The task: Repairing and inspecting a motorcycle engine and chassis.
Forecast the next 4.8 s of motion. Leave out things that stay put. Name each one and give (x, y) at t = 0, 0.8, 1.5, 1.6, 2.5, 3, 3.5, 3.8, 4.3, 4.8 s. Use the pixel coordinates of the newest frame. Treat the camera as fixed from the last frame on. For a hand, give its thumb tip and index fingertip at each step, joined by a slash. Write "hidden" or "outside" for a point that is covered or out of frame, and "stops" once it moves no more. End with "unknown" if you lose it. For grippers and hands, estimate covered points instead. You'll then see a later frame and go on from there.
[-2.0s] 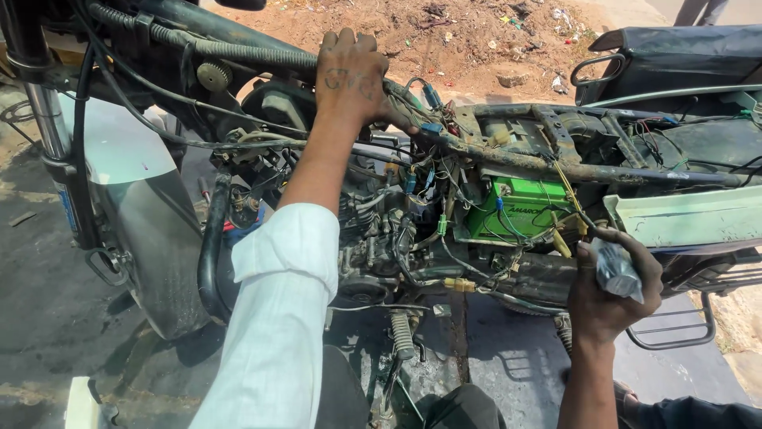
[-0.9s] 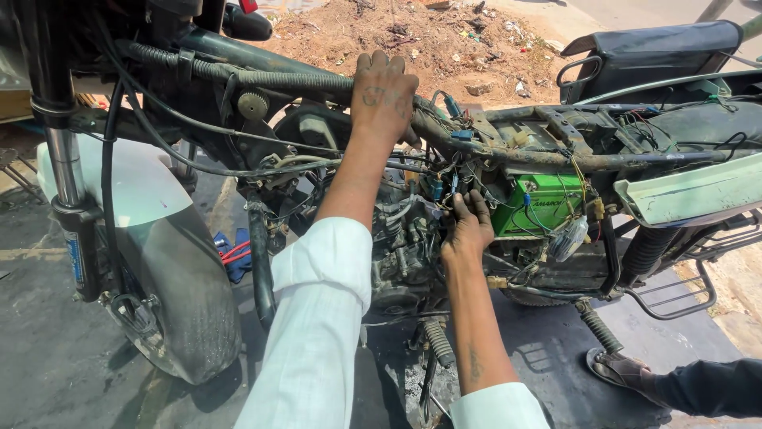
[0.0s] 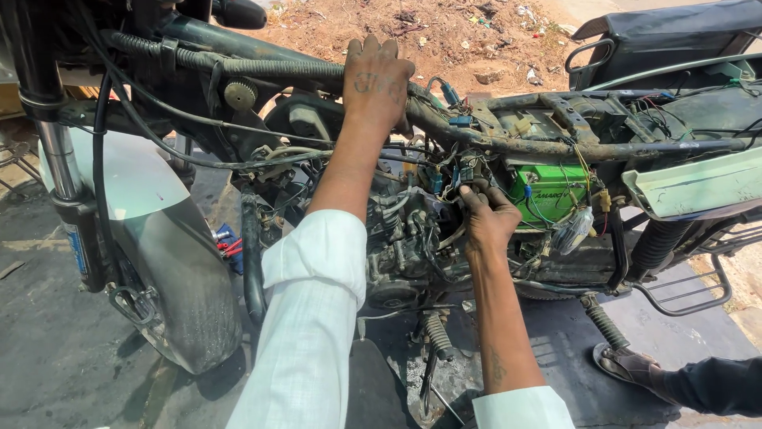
left hand: (399, 75)/(403, 78) (419, 124)/(402, 75) (452, 349)/(460, 336) (456, 362)/(463, 351) (425, 402)/(429, 401) unknown
right hand: (463, 189)/(472, 181) (416, 328)/(435, 307) (428, 330)/(432, 298) (426, 330)/(431, 301) (433, 327)/(448, 296) (434, 319)/(450, 291) (433, 319)/(452, 299) (448, 314)/(448, 309) (445, 314)/(440, 312) (442, 312)/(436, 311)

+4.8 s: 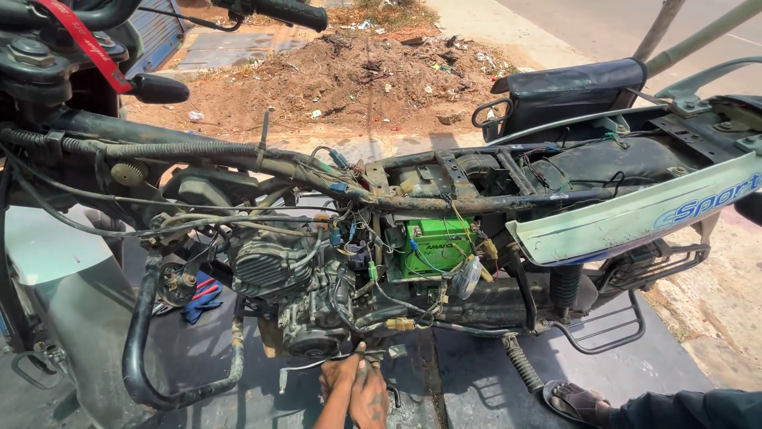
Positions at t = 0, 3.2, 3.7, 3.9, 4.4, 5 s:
right hand: (362, 361)/(362, 358) (438, 192)/(418, 182) (419, 176)/(424, 180) (413, 181)/(425, 175) (414, 186)/(430, 181) (410, 184)/(411, 167)

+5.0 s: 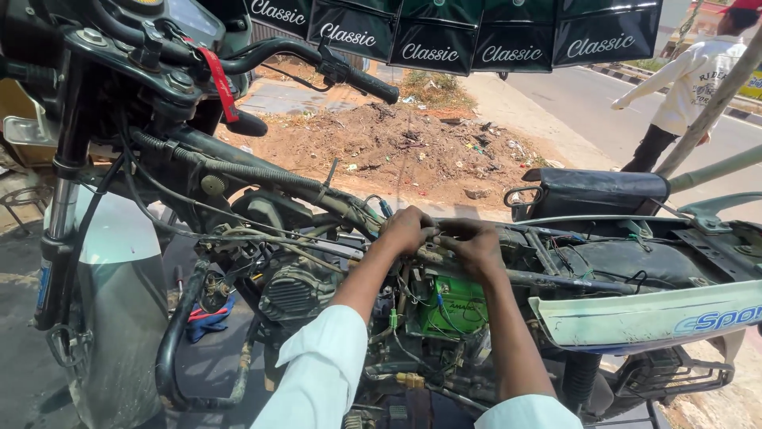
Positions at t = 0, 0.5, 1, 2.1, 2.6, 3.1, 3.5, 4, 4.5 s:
left hand: (437, 232)/(433, 226) (434, 236)/(427, 233) (431, 241)/(425, 237) (435, 242)/(427, 230) (435, 249)/(425, 213) stops
right hand: (437, 241)/(440, 226) (434, 244)/(436, 228) (434, 246)/(439, 236) (437, 243)/(436, 230) (440, 245)/(444, 237) (436, 245)/(444, 237) (439, 247)/(448, 240) (437, 243)/(445, 238) (436, 244)/(443, 236)

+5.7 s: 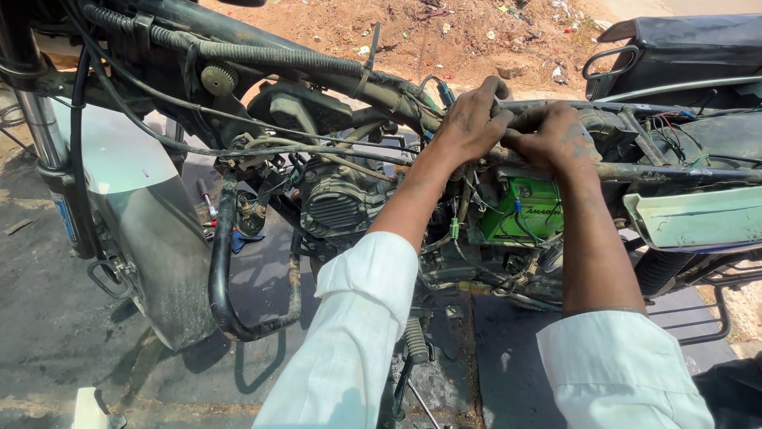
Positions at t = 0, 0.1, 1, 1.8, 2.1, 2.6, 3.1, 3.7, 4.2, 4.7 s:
silver T-handle socket wrench: hidden hidden outside outside outside outside outside (430, 388) (444, 369) (429, 385)
black cable with yellow connector: (475, 287) (475, 287) (475, 287) (475, 287) (475, 287) (475, 287) (475, 287) (484, 234) (467, 277) (467, 277)
right hand: (505, 135)/(515, 131) (504, 132)/(518, 131) (541, 254)/(555, 250) outside/(460, 421) outside outside outside/(512, 418) (462, 389)/(467, 364) (461, 380)/(452, 361) (457, 383)/(459, 373)

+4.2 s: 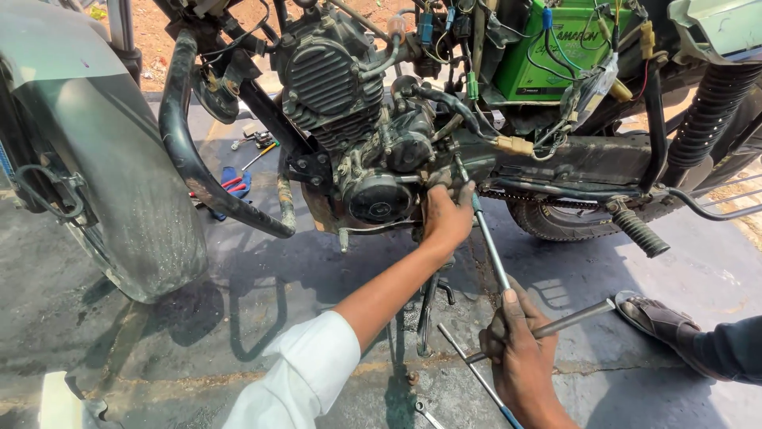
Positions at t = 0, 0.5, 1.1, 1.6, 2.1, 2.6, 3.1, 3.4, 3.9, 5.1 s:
silver T-handle socket wrench: (494, 255) (489, 236) (487, 229) (483, 229) (492, 234) (495, 244) (508, 247) (497, 243) stops
left hand: (472, 181)/(458, 173) (608, 286)/(572, 252) (511, 255)/(514, 275) (529, 245)/(536, 262) (515, 233)/(527, 247) (510, 212)/(522, 230) (516, 205)/(527, 219) (516, 203)/(527, 217) (505, 194)/(513, 205) (486, 183)/(493, 191)
right hand: (510, 293)/(492, 281) (505, 295)/(504, 288) (524, 285)/(521, 259) (538, 323)/(568, 295) (559, 331)/(546, 316) (487, 365)/(485, 364) (482, 423)/(483, 425) (554, 312)/(563, 293) (530, 352)/(514, 341) (501, 378)/(506, 358)

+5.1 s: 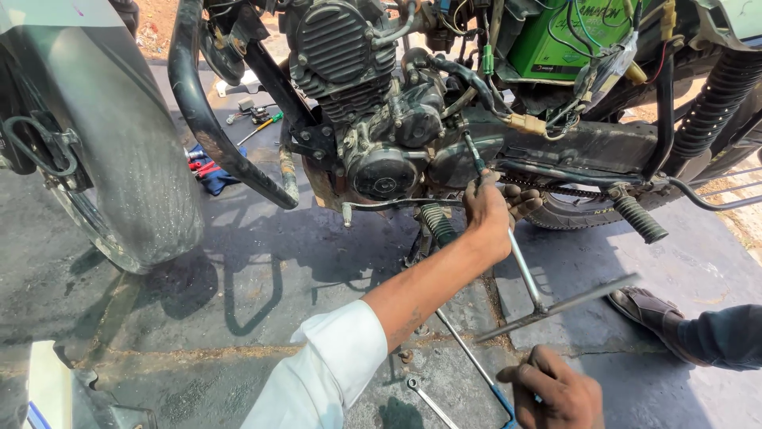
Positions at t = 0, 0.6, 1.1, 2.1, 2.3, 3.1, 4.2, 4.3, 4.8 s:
silver T-handle socket wrench: (510, 235) (509, 237) (500, 237) (498, 232) (502, 238) (508, 245) (510, 249) (516, 249) (510, 245)
left hand: (493, 171)/(499, 179) (490, 168)/(497, 175) (475, 167)/(494, 174) (472, 160)/(482, 171) (477, 162)/(483, 170) (473, 189)/(457, 183) (479, 166)/(478, 166) (475, 159)/(480, 160) (465, 145)/(478, 153)
right hand: (505, 364)/(510, 344) (477, 395)/(476, 371) (508, 394)/(509, 366) (488, 380)/(478, 361) (549, 327)/(543, 306) (549, 299)/(573, 259) (546, 341)/(598, 326) (551, 335)/(614, 316) (525, 307)/(543, 275)

